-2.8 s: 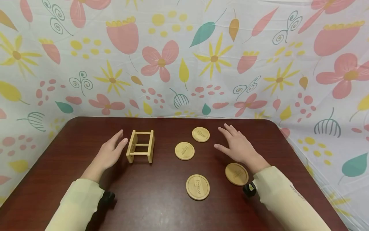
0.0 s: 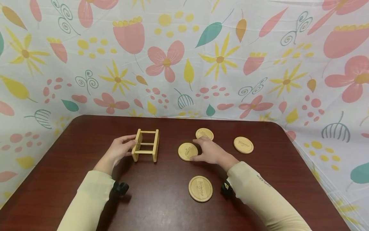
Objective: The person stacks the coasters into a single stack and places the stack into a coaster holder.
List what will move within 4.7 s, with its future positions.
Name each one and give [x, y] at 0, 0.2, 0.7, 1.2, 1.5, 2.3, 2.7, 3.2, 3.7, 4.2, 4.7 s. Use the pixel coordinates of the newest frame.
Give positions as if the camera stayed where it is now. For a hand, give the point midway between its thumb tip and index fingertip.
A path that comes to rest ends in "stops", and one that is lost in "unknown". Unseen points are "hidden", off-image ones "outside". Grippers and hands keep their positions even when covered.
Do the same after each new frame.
round wooden coaster: [188, 151] [188, 151] [187, 152] [187, 151] [188, 149] [188, 147] [187, 146] [185, 145] [182, 143] [180, 142] [175, 140]
right hand: [198, 150] [196, 150] [193, 151] [192, 151] [193, 149] [193, 146] [192, 145] [189, 144] [187, 142] [185, 141] [181, 140]

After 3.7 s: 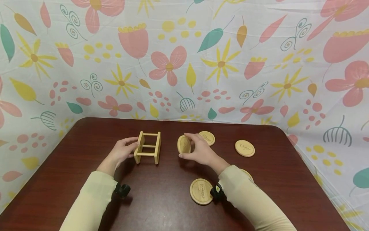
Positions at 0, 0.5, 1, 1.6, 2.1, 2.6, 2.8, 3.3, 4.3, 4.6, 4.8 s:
round wooden coaster: [184, 145] [181, 144] [177, 142] [173, 141] [168, 140] [166, 140] [165, 140] [163, 140] [157, 137] [153, 137] [151, 138]
right hand: [188, 144] [186, 143] [182, 142] [178, 140] [174, 140] [171, 139] [170, 139] [168, 140] [162, 135] [158, 135] [157, 136]

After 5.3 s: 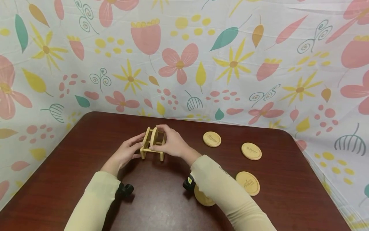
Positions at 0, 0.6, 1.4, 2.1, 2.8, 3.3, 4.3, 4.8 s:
round wooden coaster: [154, 137] [152, 138] [153, 138] [151, 139] [156, 140] [155, 140] [162, 140] [162, 141]

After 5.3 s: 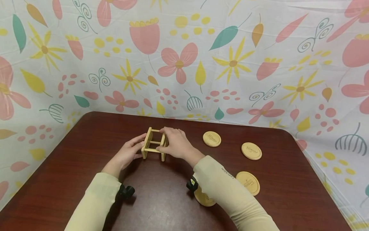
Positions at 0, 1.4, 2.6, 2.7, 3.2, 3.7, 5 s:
right hand: [164, 140] [176, 138] [190, 139] [191, 139] [196, 140] [203, 138] [217, 137]

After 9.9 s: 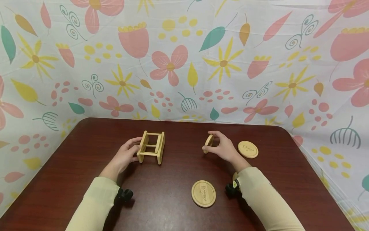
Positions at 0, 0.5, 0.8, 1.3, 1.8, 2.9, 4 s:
round wooden coaster: [208, 143] [206, 143] [206, 142] [203, 141] [198, 141] [190, 139] [180, 137]
right hand: [211, 140] [210, 139] [210, 139] [207, 138] [203, 137] [194, 135] [183, 133]

